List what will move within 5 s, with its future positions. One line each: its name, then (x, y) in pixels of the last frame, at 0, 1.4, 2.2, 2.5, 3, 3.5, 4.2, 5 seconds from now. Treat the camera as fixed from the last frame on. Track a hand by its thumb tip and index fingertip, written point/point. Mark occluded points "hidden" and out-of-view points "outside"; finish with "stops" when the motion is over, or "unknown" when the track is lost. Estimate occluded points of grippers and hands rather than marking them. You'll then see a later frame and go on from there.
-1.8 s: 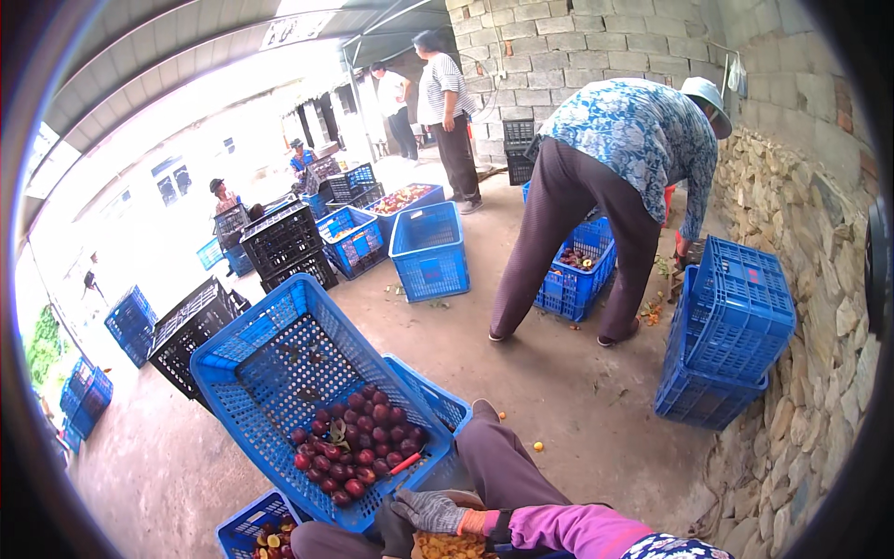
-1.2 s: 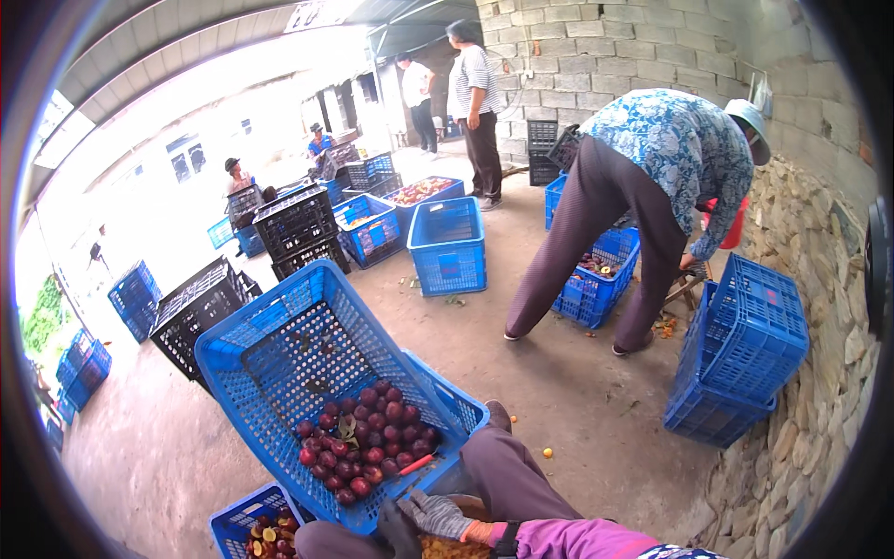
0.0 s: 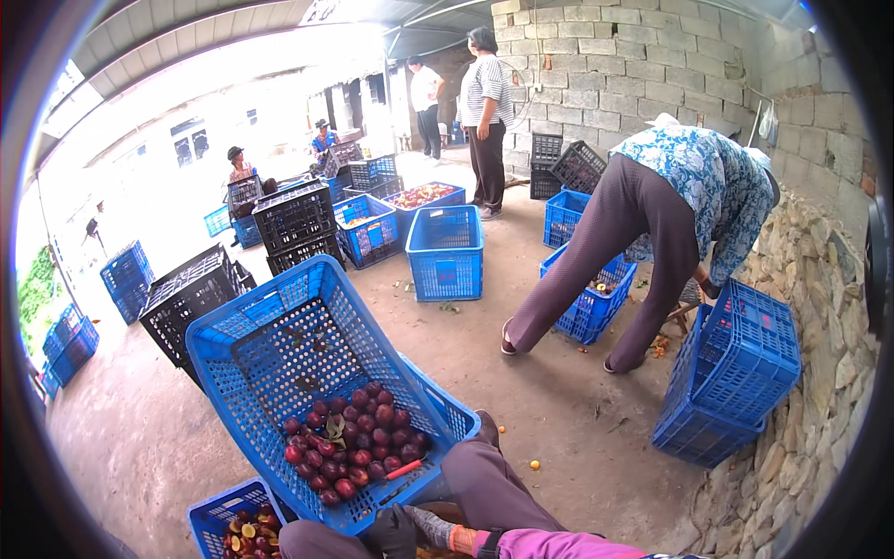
red-handled curved knife: (402, 471) (402, 471) (402, 471) (390, 473) (384, 475) (378, 478) (391, 501) (419, 507)
dark red plum: hidden hidden hidden hidden (360, 456) (323, 458) (391, 515) (376, 523)
left hand: (425, 487)/(426, 493) (390, 513)/(385, 498) unknown
right hand: (399, 511)/(390, 516) (418, 495)/(413, 512) (370, 490)/(375, 496) (397, 464)/(396, 459) (393, 475)/(393, 471) (390, 474)/(391, 463) (403, 521)/(400, 503) (430, 524)/(427, 515)

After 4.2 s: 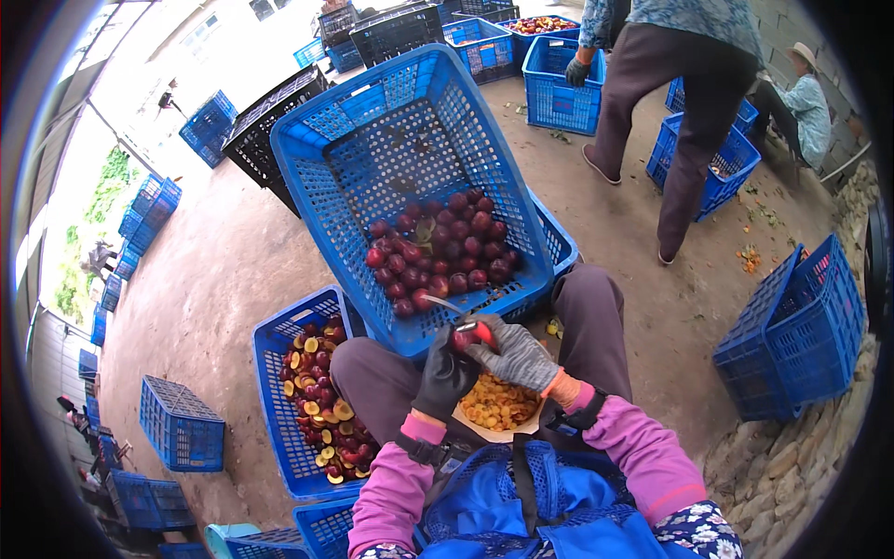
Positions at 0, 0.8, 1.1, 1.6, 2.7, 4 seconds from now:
red-handled curved knife: (468, 320) (492, 333) (470, 342) (472, 345) (450, 356) (469, 355)
dark red plum: (464, 337) (445, 344) (454, 349) (459, 351) (440, 347) (456, 344)
left hand: (457, 335)/(471, 327) (427, 334)/(444, 328) (444, 340)/(450, 332) (468, 356)/(459, 339) (423, 329)/(441, 330) (452, 349)/(446, 330)
right hand: (475, 345)/(477, 324) (497, 356)/(497, 344) (483, 369)/(478, 352) (479, 367)/(475, 350) (462, 384)/(453, 377) (470, 362)/(477, 353)

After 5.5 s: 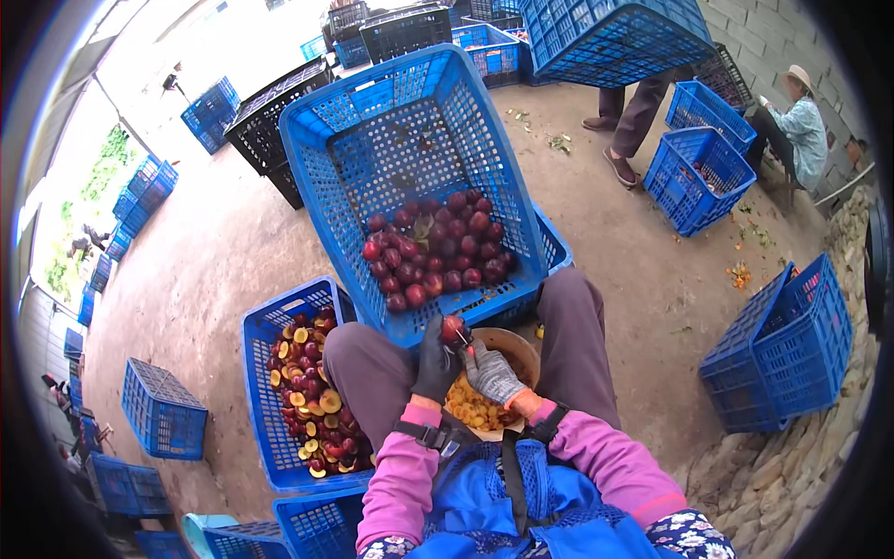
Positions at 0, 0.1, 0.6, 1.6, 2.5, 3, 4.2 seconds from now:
red-handled curved knife: (465, 344) (466, 348) (471, 345) (491, 283) stops
left hand: (445, 324)/(443, 310) (447, 324)/(433, 309) (457, 332)/(445, 274) (431, 318)/(457, 321) (468, 321)/(463, 332) (453, 317)/(459, 335) (477, 328)/(473, 344)
right hand: (465, 356)/(473, 349) (467, 359)/(476, 349) (479, 365)/(468, 352) (441, 334)/(449, 331) (462, 333)/(457, 335) (472, 348)/(468, 325) (466, 346)/(461, 349)

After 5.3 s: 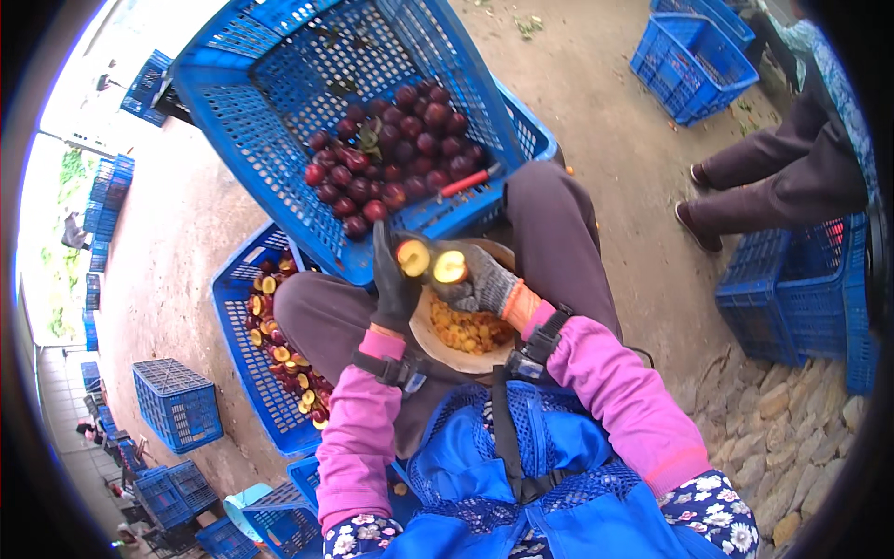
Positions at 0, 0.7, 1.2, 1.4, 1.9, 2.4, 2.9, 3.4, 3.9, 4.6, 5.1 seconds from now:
red-handled curved knife: (460, 186) (460, 186) (460, 186) (445, 187) (432, 199) (431, 199) (429, 198) (448, 199) (439, 250) (443, 253) (431, 250)
dark red plum: (432, 261) (435, 280) (343, 468) hidden hidden hidden hidden hidden hidden hidden hidden
dark red plum: hidden hidden hidden hidden hidden (363, 173) (371, 243) (393, 262) (413, 262) (427, 261) (414, 259)
left hand: (421, 252)/(402, 227) (271, 355)/(273, 342) (350, 459)/(346, 453) (336, 445)/(332, 435) (337, 172)/(313, 154) (356, 160)/(356, 157) (348, 238)/(369, 222) (375, 264)/(391, 246) (391, 252)/(424, 248) (415, 260)/(428, 248) (429, 260)/(415, 248)
right hand: (440, 251)/(438, 265) (432, 259)/(420, 267) (411, 276)/(409, 264) (441, 196)/(448, 187) (446, 197)/(450, 190) (448, 193)/(456, 187) (447, 195)/(451, 191) (460, 221)/(459, 215) (457, 275)/(447, 259) (455, 282)/(445, 259) (441, 280)/(434, 257)

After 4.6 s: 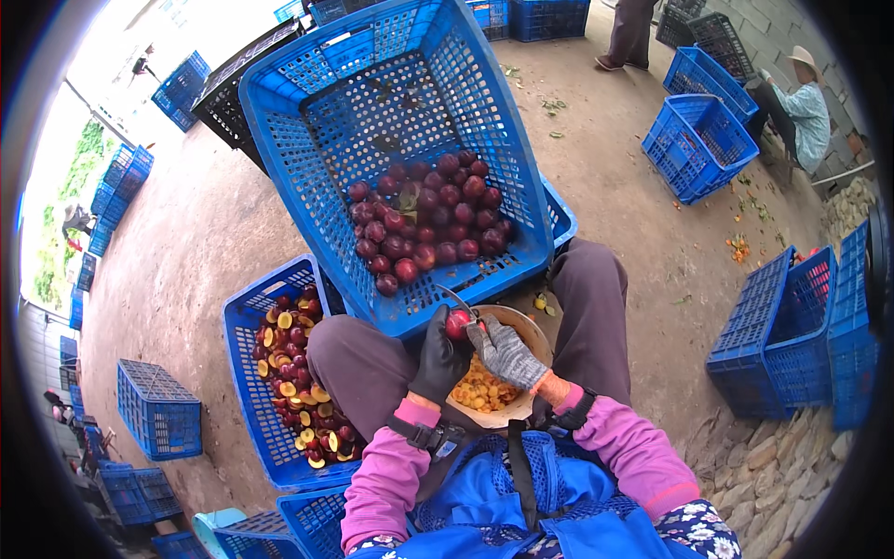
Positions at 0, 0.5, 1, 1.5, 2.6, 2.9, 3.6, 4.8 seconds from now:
red-handled curved knife: (476, 319) (464, 315) (459, 313) (470, 326) (469, 332) (457, 335) (455, 323) (465, 317)
dark red plum: (458, 324) (447, 321) (449, 318) (436, 313) (460, 323) (432, 322) (436, 307) (446, 297)
left hand: (449, 322)/(459, 312) (462, 324)/(449, 311) (457, 325)/(452, 311) (447, 314)/(436, 297) (451, 319)/(466, 316) (444, 319)/(419, 291) (446, 307)/(420, 279) (459, 306)/(430, 247)
right hand: (483, 346)/(475, 325) (469, 343)/(464, 321) (461, 339)/(460, 325) (482, 357)/(473, 337) (470, 345)/(477, 332) (462, 350)/(470, 339) (456, 340)/(467, 331) (480, 344)/(471, 325)

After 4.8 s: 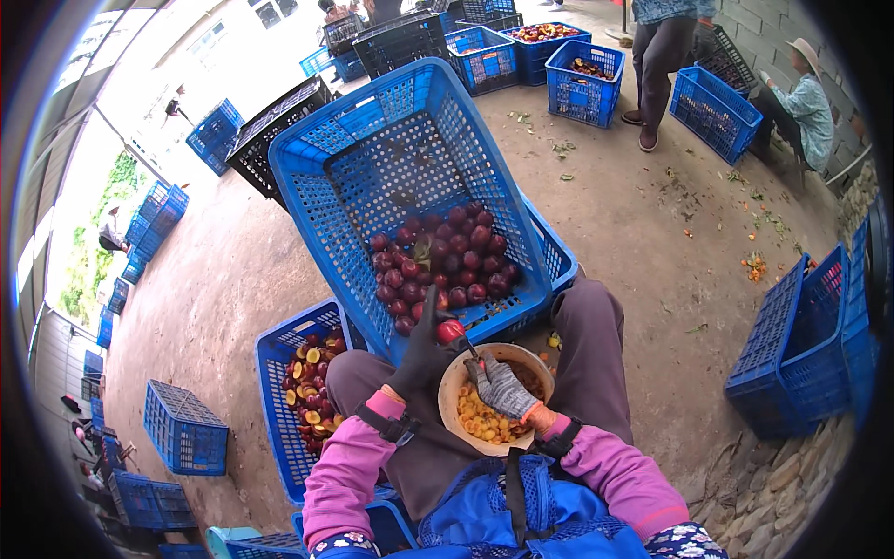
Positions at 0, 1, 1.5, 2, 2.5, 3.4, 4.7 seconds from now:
red-handled curved knife: (474, 352) (486, 301) stops
dark red plum: (450, 333) (454, 357) hidden hidden hidden (473, 362) (356, 536)
left hand: (462, 340)/(435, 288) (446, 337)/(466, 351) (446, 344)/(455, 351) (441, 344)/(454, 353) (466, 340)/(463, 354) (479, 337)/(472, 341) (360, 535)/(357, 529)
right hand: (485, 377)/(477, 359) (456, 356)/(461, 341) (467, 359)/(464, 344) (464, 360)/(457, 346) (470, 347)/(463, 347) (469, 346)/(463, 354) (448, 355)/(453, 355)

